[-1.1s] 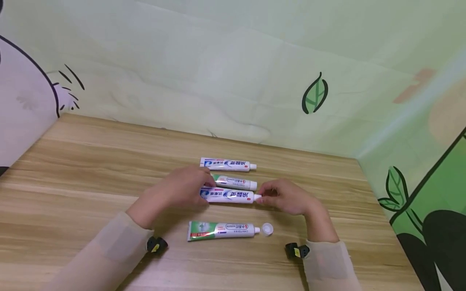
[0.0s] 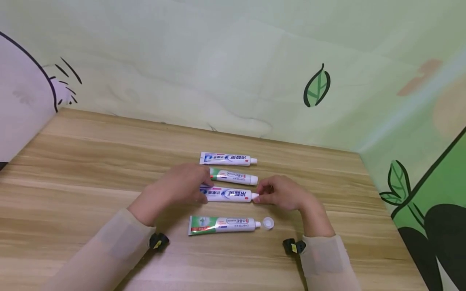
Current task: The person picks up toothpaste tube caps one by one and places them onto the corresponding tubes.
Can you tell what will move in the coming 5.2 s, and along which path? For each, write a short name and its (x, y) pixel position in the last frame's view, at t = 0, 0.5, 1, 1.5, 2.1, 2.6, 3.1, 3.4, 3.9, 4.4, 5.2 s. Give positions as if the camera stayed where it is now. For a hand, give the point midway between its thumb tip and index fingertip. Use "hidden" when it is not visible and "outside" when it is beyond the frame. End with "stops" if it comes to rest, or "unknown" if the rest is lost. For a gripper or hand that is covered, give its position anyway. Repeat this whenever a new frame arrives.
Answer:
left hand: (210, 191) (210, 192) (210, 192) (210, 192) (210, 191) (210, 190) (210, 190) (211, 190) (218, 201) (221, 212) (216, 220)

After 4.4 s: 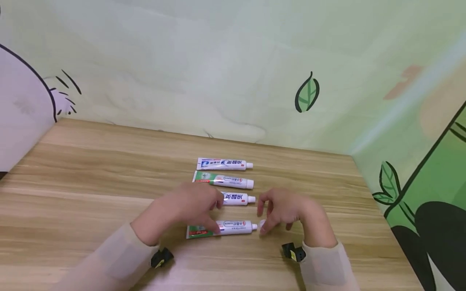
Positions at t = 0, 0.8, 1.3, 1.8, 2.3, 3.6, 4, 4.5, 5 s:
green and white toothpaste tube: (220, 228) (219, 228) (218, 223) (219, 223) (220, 212) (222, 199) stops
wide white toothpaste cap: (263, 225) (265, 226) (266, 222) (265, 214) (270, 206) (269, 199) (267, 202) (264, 202) (262, 201)
left hand: (218, 215) (214, 223) (211, 218) (214, 218) (215, 210) (220, 199) stops
right hand: (255, 217) (255, 219) (257, 216) (255, 210) (262, 202) (261, 196) (258, 198) stops

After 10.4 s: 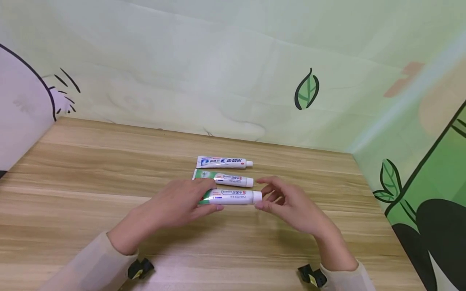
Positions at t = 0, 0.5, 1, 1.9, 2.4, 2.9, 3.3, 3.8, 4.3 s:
green and white toothpaste tube: (218, 196) (218, 197) (218, 196) (218, 197) (219, 197) (219, 197) (217, 202) (215, 207) (215, 215)
wide white toothpaste cap: (258, 197) (258, 198) (257, 196) (259, 197) (259, 196) (258, 197) (256, 201) (255, 209) (253, 216)
left hand: (217, 197) (218, 197) (217, 197) (218, 198) (218, 198) (219, 198) (218, 200) (212, 203) (206, 211)
right hand: (251, 190) (252, 196) (251, 196) (250, 194) (253, 198) (255, 198) (248, 201) (247, 207) (245, 214)

